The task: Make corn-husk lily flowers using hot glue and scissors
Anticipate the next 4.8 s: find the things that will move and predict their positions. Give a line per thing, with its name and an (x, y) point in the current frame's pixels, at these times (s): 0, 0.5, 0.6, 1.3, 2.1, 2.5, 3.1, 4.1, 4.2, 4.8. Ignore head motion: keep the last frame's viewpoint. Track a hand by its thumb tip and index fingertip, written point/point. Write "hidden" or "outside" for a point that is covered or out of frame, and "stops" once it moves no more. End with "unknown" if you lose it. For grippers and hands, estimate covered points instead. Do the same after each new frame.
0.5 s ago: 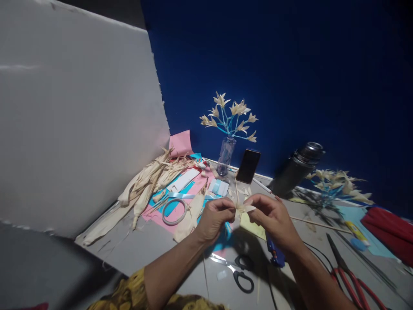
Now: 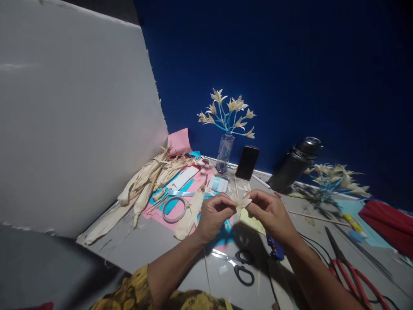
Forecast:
left hand: (235, 209)/(234, 209) (234, 207)/(235, 211) (233, 207)/(235, 211) (237, 210)/(240, 215) (238, 213)/(243, 216) (240, 213)/(240, 216) (241, 214)/(240, 216) (239, 213)/(237, 214) (239, 214)/(237, 214) (234, 210)/(233, 210)
right hand: (242, 203)/(244, 206) (241, 203)/(243, 206) (242, 204)/(243, 207) (245, 206)/(245, 210) (249, 210)/(244, 212) (249, 210)/(244, 213) (247, 210)/(243, 212) (247, 205)/(245, 205) stops

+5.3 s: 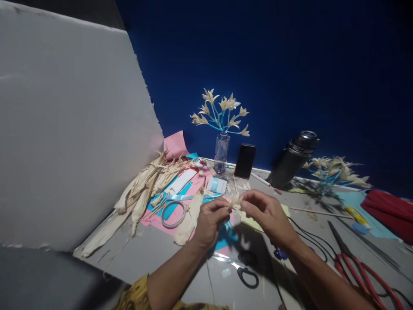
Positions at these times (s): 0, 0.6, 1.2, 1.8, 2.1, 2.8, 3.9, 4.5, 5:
right hand: (240, 203)/(240, 207) (240, 204)/(244, 213) (240, 204)/(240, 212) (239, 205)/(241, 214) (240, 205)/(241, 214) (239, 205)/(239, 214) (243, 198)/(242, 208) (238, 203)/(237, 209) (235, 211)/(237, 215)

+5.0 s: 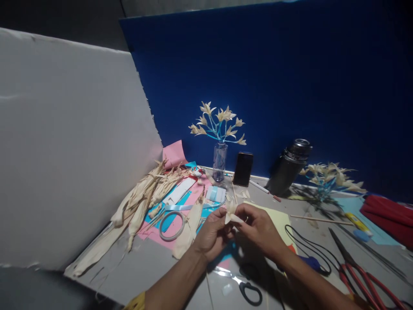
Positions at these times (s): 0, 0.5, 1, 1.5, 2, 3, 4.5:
small corn-husk lily flower: (231, 214) (232, 218) (231, 214) (227, 209) (210, 194) (175, 218) (198, 235)
left hand: (234, 219)/(229, 214) (233, 224)/(227, 219) (234, 223)/(230, 219) (230, 213)/(226, 213) (213, 201)/(207, 203) (182, 227)/(172, 225) (195, 241)/(192, 240)
right hand: (235, 220)/(237, 225) (235, 221)/(235, 226) (234, 221)/(234, 222) (259, 236)/(259, 242) (360, 221)/(357, 219) (276, 254)/(274, 256) (253, 253)/(253, 258)

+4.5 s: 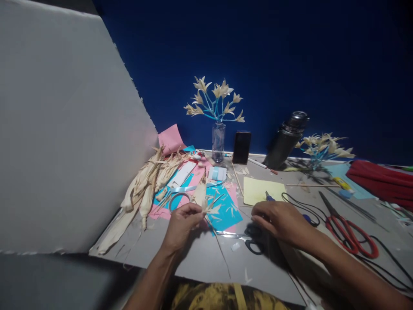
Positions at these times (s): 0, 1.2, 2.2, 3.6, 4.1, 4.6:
small corn-husk lily flower: (205, 208) (209, 211) (145, 211) (175, 195) (208, 177) (214, 183)
white tape roll: (179, 201) (179, 201) (179, 201) (212, 197) (216, 222) (218, 222)
left hand: (204, 214)/(200, 213) (216, 217)/(212, 213) (156, 214)/(155, 217) (183, 198)/(180, 197) (213, 182)/(206, 182) (221, 189)/(213, 187)
right hand: (256, 216)/(255, 221) (262, 226)/(262, 233) (212, 223)/(221, 224) (222, 188)/(224, 190) (222, 210)/(217, 220) (228, 222)/(223, 213)

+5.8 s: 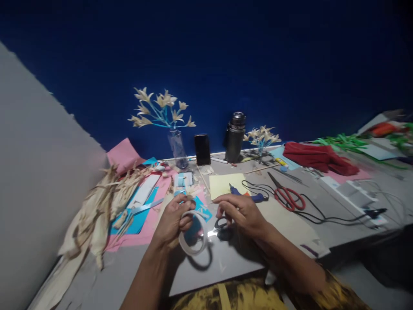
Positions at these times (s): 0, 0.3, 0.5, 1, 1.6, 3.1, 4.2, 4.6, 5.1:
small corn-husk lily flower: (191, 192) (190, 190) (189, 186) (173, 194) (169, 196) (181, 199) stops
white tape roll: (193, 232) (192, 229) (193, 224) (175, 230) (173, 238) (177, 244) (181, 248) (182, 246) (183, 226)
small black-handled scissors: (218, 231) (218, 231) (218, 231) (218, 231) (220, 233) (214, 224) (214, 226) (214, 222) (218, 229)
left hand: (195, 201)/(187, 203) (194, 198)/(185, 201) (193, 195)/(184, 197) (176, 202)/(169, 205) (176, 208)/(167, 211) (183, 206)/(182, 207) (185, 211)/(183, 208) (185, 211)/(183, 213) (182, 209)/(178, 211)
right hand: (222, 202)/(216, 206) (282, 191)/(287, 197) (281, 191)/(284, 196) (274, 232)/(276, 234) (235, 228)/(231, 232) (225, 232)/(219, 224) (222, 229)/(216, 228) (221, 224)/(219, 225) (219, 238)/(231, 238)

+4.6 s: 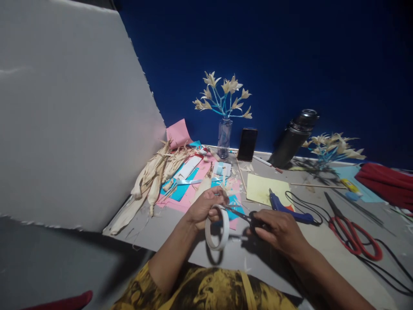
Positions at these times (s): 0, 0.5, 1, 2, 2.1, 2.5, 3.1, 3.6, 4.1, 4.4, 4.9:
small corn-husk lily flower: (224, 189) (222, 186) (223, 198) (250, 184) (252, 181) (254, 173) (251, 182) (259, 187) (252, 183) stops
white tape roll: (217, 227) (219, 209) stops
small black-handled scissors: (249, 220) (251, 227) (244, 235) (255, 231) stops
left hand: (227, 198)/(223, 198) (223, 195)/(218, 195) (224, 204)/(218, 204) (247, 189)/(243, 190) (249, 185)/(246, 186) (252, 180)/(248, 180) (258, 188)/(254, 186) (257, 190)/(252, 189) (255, 185)/(247, 187) stops
right hand: (256, 224)/(253, 224) (250, 236)/(263, 242) (251, 243)/(254, 246) (266, 219)/(264, 221) (262, 202)/(263, 204) (256, 182)/(259, 188) (261, 188)/(259, 192) (258, 193)/(257, 199) (255, 193)/(255, 195) stops

